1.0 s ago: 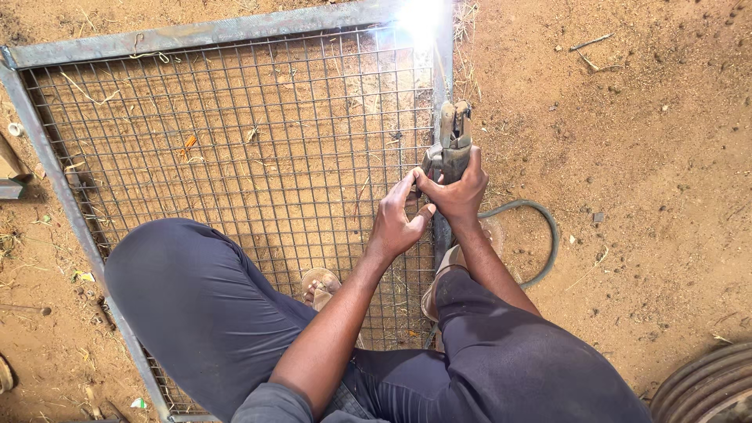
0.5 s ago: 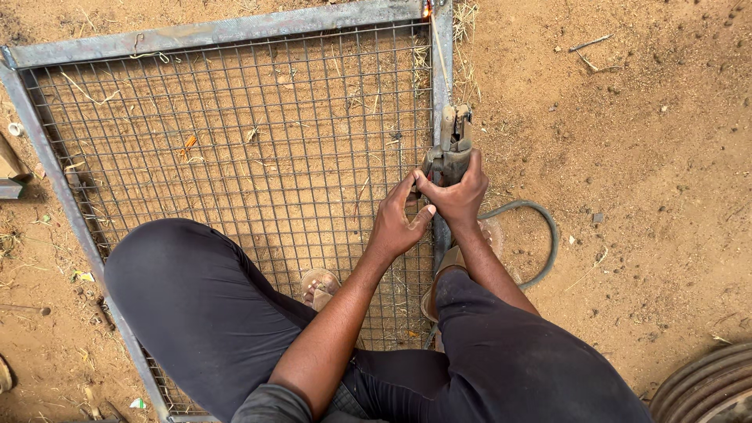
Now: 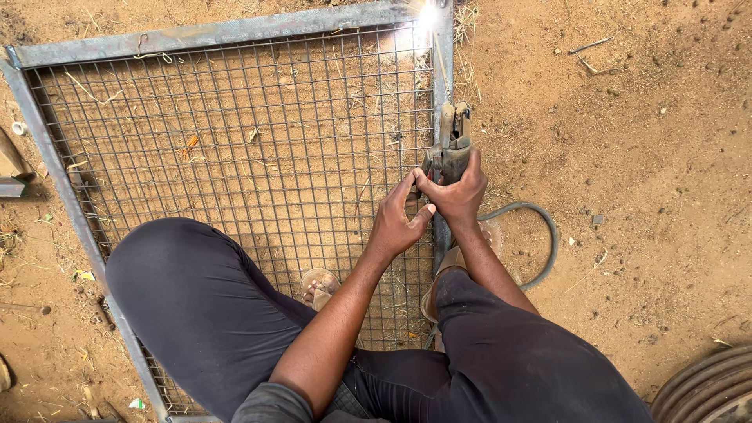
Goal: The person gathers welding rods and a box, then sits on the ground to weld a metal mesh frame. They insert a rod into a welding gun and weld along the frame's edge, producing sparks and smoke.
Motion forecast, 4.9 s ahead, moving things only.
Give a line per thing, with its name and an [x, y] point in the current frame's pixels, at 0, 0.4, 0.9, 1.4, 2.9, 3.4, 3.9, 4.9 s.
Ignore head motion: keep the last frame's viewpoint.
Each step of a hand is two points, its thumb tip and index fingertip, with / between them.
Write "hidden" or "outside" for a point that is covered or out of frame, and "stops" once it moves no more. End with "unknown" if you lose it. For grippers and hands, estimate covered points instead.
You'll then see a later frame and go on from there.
welding gun (electrode holder): [452, 145] [455, 144] [455, 142] [457, 139] [455, 136] [457, 136] [454, 131] [455, 126]
thin welding rod: [442, 61] [442, 58] [442, 57] [444, 56] [444, 51] [445, 49] stops
right hand: [417, 168]/[453, 151] [418, 166]/[454, 149] [418, 166]/[453, 150] [419, 164]/[455, 146] [419, 159]/[455, 140] [419, 158]/[456, 139] [418, 155]/[455, 137] [418, 152]/[457, 130]

